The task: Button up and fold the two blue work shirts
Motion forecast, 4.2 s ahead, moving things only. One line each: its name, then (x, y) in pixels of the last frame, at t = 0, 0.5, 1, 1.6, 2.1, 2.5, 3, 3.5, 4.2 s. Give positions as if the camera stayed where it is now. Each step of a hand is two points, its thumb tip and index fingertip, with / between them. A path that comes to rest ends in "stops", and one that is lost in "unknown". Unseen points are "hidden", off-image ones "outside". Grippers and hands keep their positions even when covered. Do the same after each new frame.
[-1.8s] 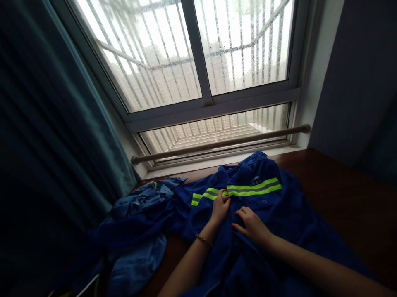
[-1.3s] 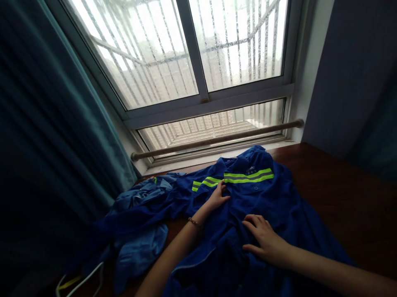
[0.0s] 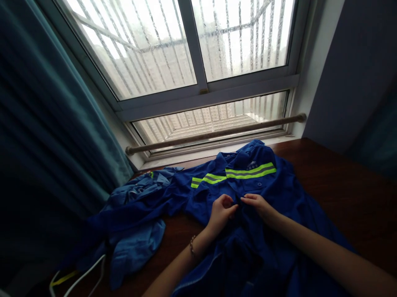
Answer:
royal blue work shirt with reflective stripes: (242, 213) (242, 214) (242, 215) (242, 214) (242, 214) (241, 213) (242, 214) (239, 206) (235, 207)
left hand: (239, 206)/(233, 204) (240, 207)/(236, 204) (239, 208)/(236, 208) (235, 204)/(233, 209) (230, 207)/(226, 205) (237, 209)/(230, 205) (232, 201)/(231, 196) (222, 197)/(218, 180) (191, 228)/(201, 210)
right hand: (242, 199)/(244, 203) (242, 200)/(236, 201) (241, 204)/(237, 204) (239, 210)/(240, 211) (238, 214)/(236, 207) (238, 205)/(239, 207) (237, 207)/(237, 206) (235, 217)/(235, 209) outside/(226, 272)

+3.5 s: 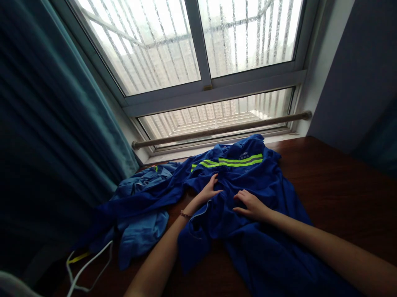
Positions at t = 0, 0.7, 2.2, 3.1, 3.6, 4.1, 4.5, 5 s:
royal blue work shirt with reflective stripes: (239, 200) (236, 200) (236, 210) (235, 212) (235, 207) (238, 200) (238, 199) (239, 203)
left hand: (223, 191)/(220, 175) (193, 217)/(202, 201) (216, 206)/(221, 191) unknown
right hand: (235, 210)/(235, 203) (231, 286)/(224, 258) outside/(205, 282) (258, 222)/(256, 225) (239, 201)/(235, 187) (247, 181)/(246, 183) (248, 228)/(239, 218) (273, 260)/(257, 252)

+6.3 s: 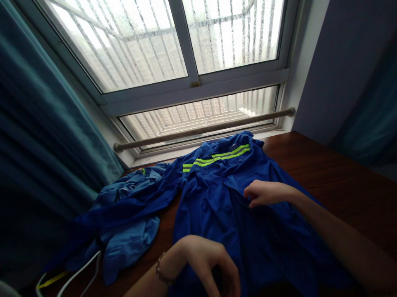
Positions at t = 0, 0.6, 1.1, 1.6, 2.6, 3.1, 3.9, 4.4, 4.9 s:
left hand: outside (231, 214)/(230, 206) (222, 203)/(224, 200) (226, 203)/(222, 199) (227, 200)/(222, 199) (225, 195)/(219, 195) (221, 195)/(216, 191) stops
right hand: (252, 207)/(247, 202) (238, 211)/(235, 202) (227, 203)/(229, 198) (227, 197)/(222, 197) (228, 197)/(226, 200) (227, 199)/(223, 201) (229, 198)/(224, 196) stops

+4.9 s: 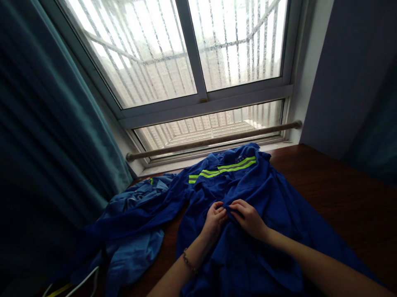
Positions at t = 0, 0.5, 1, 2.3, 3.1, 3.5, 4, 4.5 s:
left hand: (227, 210)/(221, 204) (231, 213)/(223, 204) (229, 211)/(222, 203) (232, 214)/(230, 210) (233, 216)/(232, 215) (233, 215)/(231, 219) (232, 214)/(231, 212) (231, 210)/(230, 219)

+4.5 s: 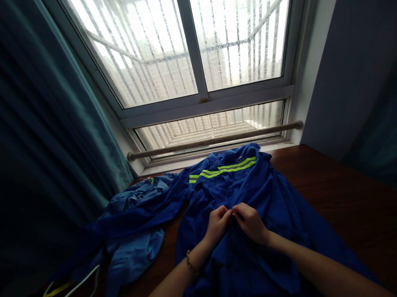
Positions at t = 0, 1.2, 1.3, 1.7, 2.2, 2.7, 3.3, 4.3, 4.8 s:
left hand: (231, 210)/(231, 219) (233, 217)/(226, 206) (237, 226)/(229, 211) (236, 244)/(238, 244) (236, 253)/(246, 240) (238, 249)/(238, 243) (243, 240)/(242, 231) (239, 226)/(236, 223) (242, 226)/(241, 227)
right hand: (236, 213)/(232, 214) (253, 258)/(250, 240) (260, 258)/(254, 244) (253, 248)/(255, 241) (246, 237)/(247, 236) (249, 217)/(246, 208) (242, 228)/(242, 225) (247, 216)/(242, 213) (242, 228)/(241, 222)

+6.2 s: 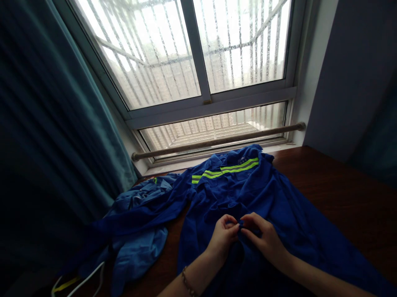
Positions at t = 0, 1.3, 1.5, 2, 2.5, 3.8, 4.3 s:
left hand: (242, 226)/(235, 222) (242, 225)/(238, 212) (241, 225)/(237, 212) (247, 235)/(241, 228) (250, 264)/(249, 258) (251, 247)/(254, 244) (251, 252)/(244, 256)
right hand: (244, 229)/(242, 224) (243, 270)/(238, 238) (248, 240)/(242, 233) (257, 205)/(257, 203) (262, 199)/(255, 200) (259, 201)/(258, 204) (246, 240)/(251, 243)

